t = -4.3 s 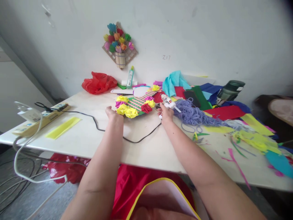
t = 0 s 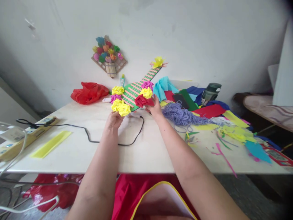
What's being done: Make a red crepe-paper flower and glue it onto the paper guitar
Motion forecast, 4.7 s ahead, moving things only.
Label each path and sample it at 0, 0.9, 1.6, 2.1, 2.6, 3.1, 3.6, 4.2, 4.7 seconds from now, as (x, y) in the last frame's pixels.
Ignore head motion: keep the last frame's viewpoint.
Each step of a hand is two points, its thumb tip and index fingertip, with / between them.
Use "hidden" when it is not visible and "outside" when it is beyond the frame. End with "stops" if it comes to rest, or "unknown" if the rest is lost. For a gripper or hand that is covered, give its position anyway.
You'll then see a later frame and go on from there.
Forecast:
right hand: (144, 104)/(148, 98) (168, 98)/(166, 97) (149, 110)/(147, 101) (155, 101)/(155, 106) (169, 96)/(167, 107) (148, 108)/(149, 108) (147, 108)/(149, 109) (144, 109)/(149, 107) (144, 110)/(144, 108)

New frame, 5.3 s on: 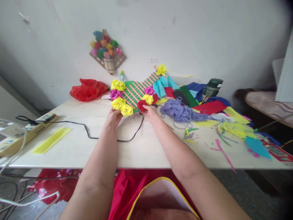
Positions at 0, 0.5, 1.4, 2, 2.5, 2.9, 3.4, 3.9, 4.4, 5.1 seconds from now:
right hand: (143, 106)/(143, 104) (143, 106)/(143, 104) (144, 105)/(144, 103) (144, 105)/(144, 102) (149, 102)/(150, 104) (137, 111)/(133, 108) (137, 112)/(134, 104) (138, 111)/(135, 102) stops

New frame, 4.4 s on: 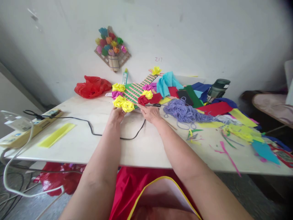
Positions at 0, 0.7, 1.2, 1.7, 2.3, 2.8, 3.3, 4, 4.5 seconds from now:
green paper guitar with flowers: (133, 92) (134, 94) (134, 94) (135, 95) (124, 89) (112, 96) (111, 95) (116, 95) (117, 95)
left hand: (124, 108)/(119, 99) (124, 108)/(120, 100) (124, 108)/(121, 99) (125, 109)/(122, 101) (120, 105)/(112, 97) (114, 108)/(104, 103) (114, 108)/(104, 103) (114, 108)/(108, 103) (114, 107)/(109, 102)
right hand: (141, 110)/(138, 103) (143, 109)/(139, 102) (141, 111)/(139, 104) (143, 109)/(140, 103) (153, 101)/(152, 105) (152, 103)/(151, 106) stops

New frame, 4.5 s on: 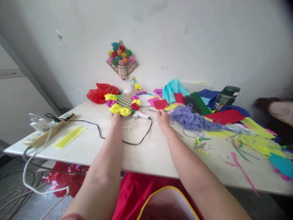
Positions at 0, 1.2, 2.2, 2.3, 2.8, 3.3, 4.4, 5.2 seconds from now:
green paper guitar with flowers: (125, 101) (120, 103) stops
left hand: (122, 112)/(117, 107) (108, 104)/(106, 103) (161, 119)/(157, 119) (160, 116)/(156, 118) (151, 111)/(151, 114) (150, 111)/(151, 111) (148, 116)/(147, 109) (146, 109)/(146, 108)
right hand: (158, 110)/(156, 113) (158, 109)/(156, 112) (162, 99)/(159, 107) (163, 99)/(159, 107) (162, 99)/(153, 106) (158, 101)/(150, 107) (147, 116)/(147, 114) (160, 102)/(160, 111)

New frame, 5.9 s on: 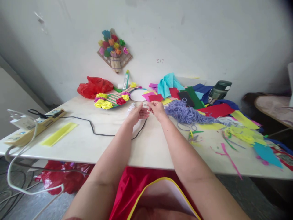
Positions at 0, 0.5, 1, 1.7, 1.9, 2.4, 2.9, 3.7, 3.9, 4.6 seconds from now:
left hand: (143, 102)/(147, 110) (143, 101)/(148, 113) (142, 100)/(146, 110) (144, 103)/(144, 109) (144, 103)/(145, 108) (142, 102)/(141, 111) (143, 104)/(142, 106) (143, 102)/(144, 109) (140, 103)/(145, 108) (143, 106)/(145, 107)
right hand: (145, 100)/(148, 106) (145, 101)/(145, 105) (140, 104)/(144, 111) (147, 100)/(142, 98) (143, 102)/(141, 103) (145, 101)/(145, 105) (141, 105)/(139, 104) (139, 107)/(139, 108) (142, 106)/(142, 107) (143, 108)/(142, 109)

